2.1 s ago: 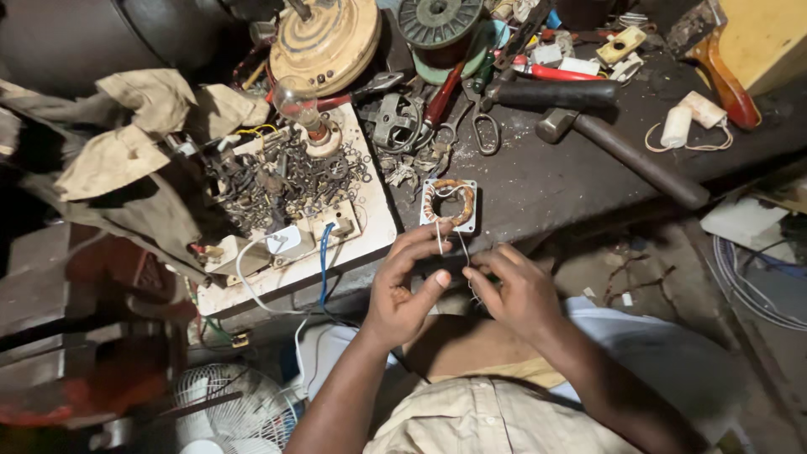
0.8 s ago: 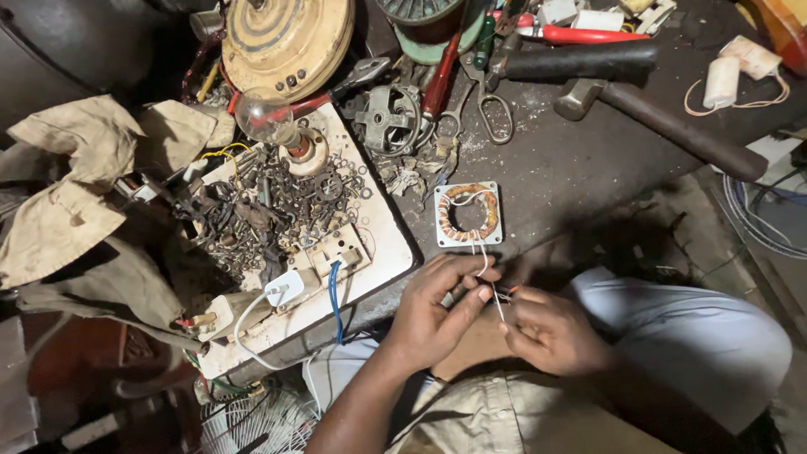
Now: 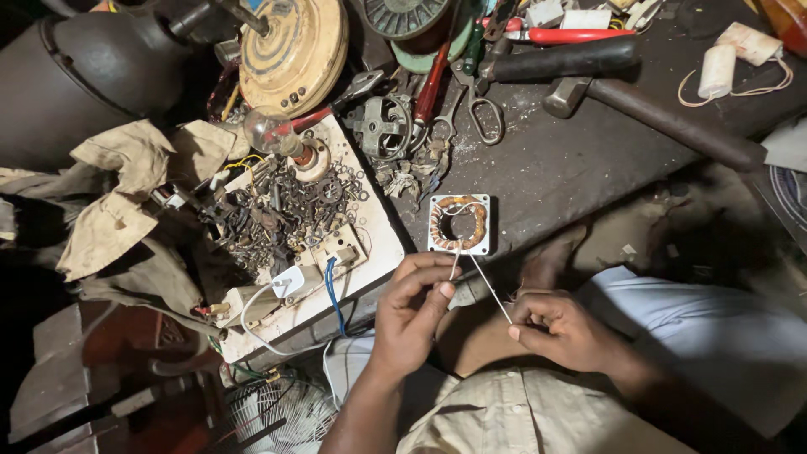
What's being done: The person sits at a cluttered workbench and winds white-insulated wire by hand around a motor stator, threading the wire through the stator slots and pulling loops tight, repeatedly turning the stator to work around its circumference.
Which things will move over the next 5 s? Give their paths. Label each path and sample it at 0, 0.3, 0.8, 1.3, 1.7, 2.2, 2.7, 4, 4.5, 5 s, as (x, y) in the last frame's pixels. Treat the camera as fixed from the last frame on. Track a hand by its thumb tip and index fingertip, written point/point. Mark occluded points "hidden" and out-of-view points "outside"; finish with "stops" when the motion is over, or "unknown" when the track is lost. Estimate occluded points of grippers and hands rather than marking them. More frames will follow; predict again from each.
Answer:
square motor stator with copper coils: (459, 224) (459, 224) (459, 224) (463, 225) (463, 224) (466, 223) (466, 223) (479, 220) (477, 221) (470, 222)
long white winding wire: (493, 293) (497, 296) (499, 292) (506, 296) (522, 310) (553, 316) (569, 324) (552, 342) (543, 346) (533, 353)
left hand: (449, 286)/(454, 275) (481, 291)/(483, 277) (468, 258)/(484, 232) (465, 251)/(469, 219) (467, 252)/(458, 230) (469, 251)/(452, 235) (474, 264)/(464, 232) (485, 256)/(475, 225) (484, 259)/(474, 226) (495, 280)/(491, 263)
right hand: (511, 332)/(521, 333) (513, 327)/(523, 328) (518, 328)/(527, 330) (534, 343)/(546, 343) (566, 377)/(578, 374) (625, 395)/(636, 390) (674, 425)/(678, 411) outside outside outside

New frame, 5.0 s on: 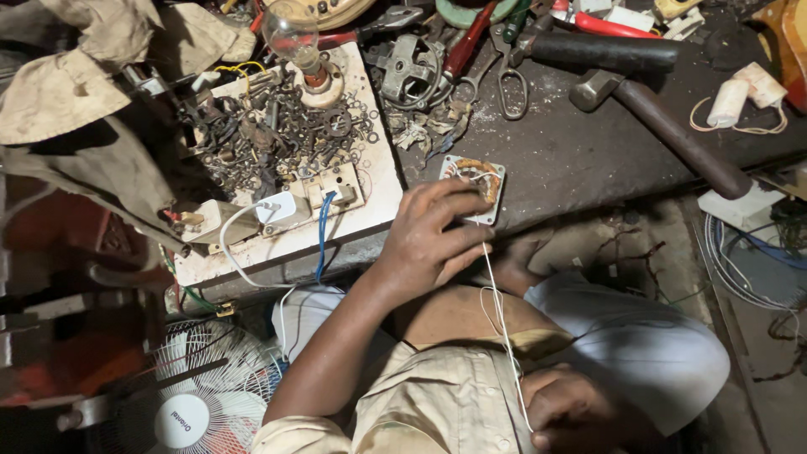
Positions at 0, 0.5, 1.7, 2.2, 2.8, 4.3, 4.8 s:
long white winding wire: (503, 327) (503, 330) (494, 300) (482, 294) (482, 296) (493, 309) (479, 304)
left hand: (482, 252)/(485, 233) (481, 251)/(478, 239) (490, 299)/(492, 290) (485, 291)/(483, 278) (481, 283)/(473, 273) (484, 324)/(493, 304) (472, 250)/(474, 241)
right hand: (537, 445)/(553, 438) (540, 433)/(546, 426) (539, 300)/(535, 307) (531, 293)/(528, 293) (525, 294)/(521, 273) (513, 359)/(521, 360) (560, 324)/(543, 318)

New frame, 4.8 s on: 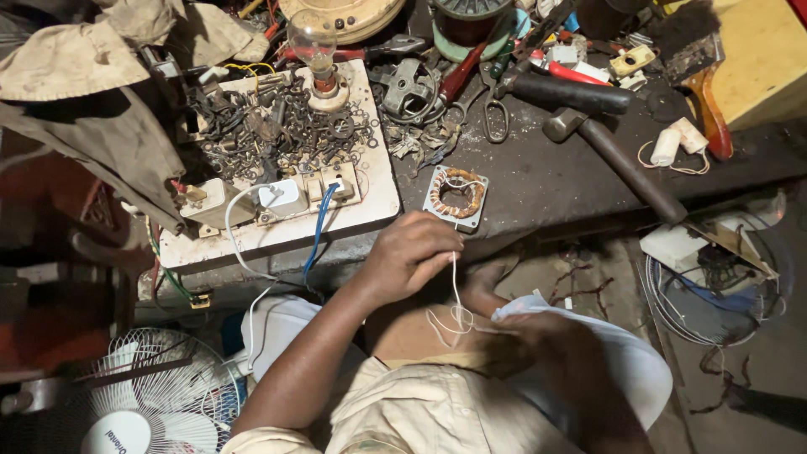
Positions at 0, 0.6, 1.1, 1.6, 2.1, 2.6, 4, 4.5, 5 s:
long white winding wire: (456, 309) (444, 289) (442, 294) (446, 290) (446, 283) (444, 280) (447, 272) (453, 283) (442, 288)
left hand: (454, 255)/(456, 246) (452, 249)/(454, 239) (453, 250)/(453, 239) (454, 248)/(452, 239) (456, 249)/(451, 242) (455, 250)/(453, 242) (449, 259)/(451, 237) (441, 232)/(445, 150) (463, 190)/(478, 159)
right hand: (529, 333)/(513, 327) (505, 251)/(501, 240) (487, 262)/(487, 251) (506, 224)/(507, 216) (499, 192)/(502, 188) (500, 193)/(504, 190) (480, 189)/(486, 187) (523, 233)/(527, 231) (511, 287)/(512, 282)

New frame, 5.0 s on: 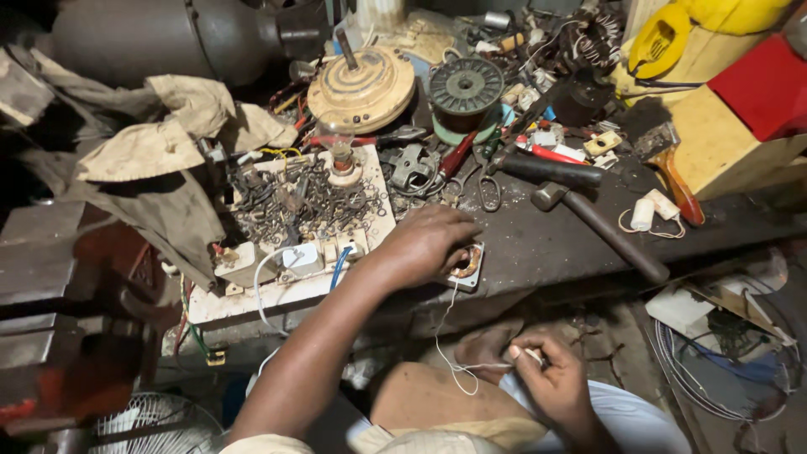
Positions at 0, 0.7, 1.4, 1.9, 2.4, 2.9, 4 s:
square motor stator with copper coils: (463, 262) (452, 261) (454, 264) (463, 295) (467, 299) stops
left hand: (464, 257)/(476, 230) (427, 218)/(426, 210) (441, 294)/(454, 224) (444, 305)/(469, 271) (449, 311)/(474, 287) (446, 306)/(462, 282) (449, 305)/(467, 279)
right hand: (515, 352)/(516, 346) (501, 369)/(504, 363) (504, 362)/(507, 355) (503, 343)/(515, 341) (492, 325)/(500, 323) stops

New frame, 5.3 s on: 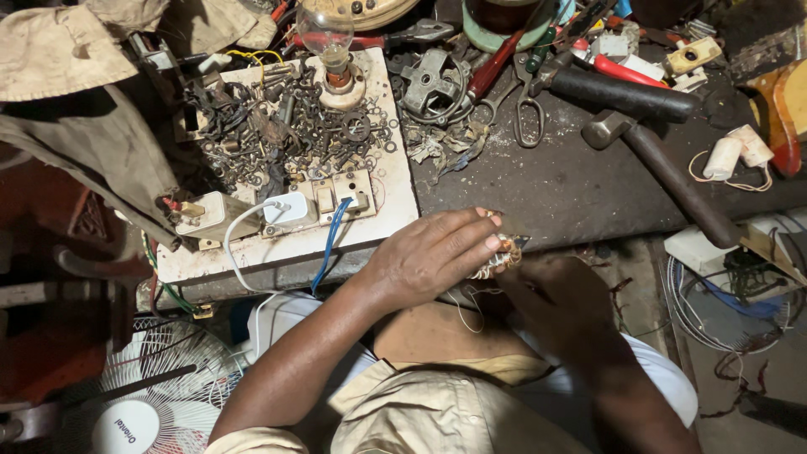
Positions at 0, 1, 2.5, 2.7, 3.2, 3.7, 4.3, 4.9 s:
long white winding wire: (472, 304) (461, 304) stops
left hand: (471, 264)/(499, 238) (472, 260)/(504, 234) (481, 269)/(518, 245) stops
right hand: (512, 297)/(499, 276) (515, 273)/(512, 267) (522, 270)/(524, 262) (519, 271)/(529, 264) (523, 271)/(530, 265) (518, 272)/(527, 267) (520, 273)/(523, 267) (521, 278)/(516, 265)

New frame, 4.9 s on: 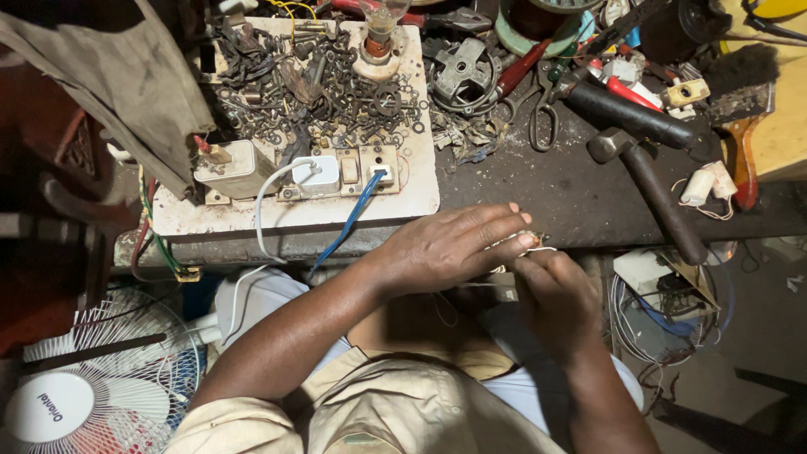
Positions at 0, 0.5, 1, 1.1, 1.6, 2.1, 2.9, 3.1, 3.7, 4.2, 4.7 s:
square motor stator with copper coils: (517, 247) (515, 247) (515, 245) (514, 243) (510, 240) (510, 223) (499, 215) stops
long white winding wire: (451, 295) (454, 291) (455, 291) (454, 290) (447, 294) (455, 306) (470, 269) (471, 312) (472, 319) (469, 309) (464, 275)
left hand: (489, 258)/(535, 240) (487, 254)/(535, 235) (487, 252)/(533, 227) (487, 248)/(530, 220) (498, 274)/(516, 208) (494, 249)/(508, 203) (473, 325)/(483, 310) (469, 322)/(476, 311) (464, 308)/(459, 303) (448, 274)/(465, 257) (453, 270)/(483, 250)
right hand: (517, 273)/(515, 261) (546, 259)/(553, 256) (527, 272)/(525, 257) (528, 269)/(524, 255) (524, 258)/(526, 248) (543, 247)/(521, 209) (484, 326)/(494, 317) (475, 321)/(479, 318) (504, 322)/(506, 311) (500, 304)/(494, 296) (450, 298)/(448, 296)

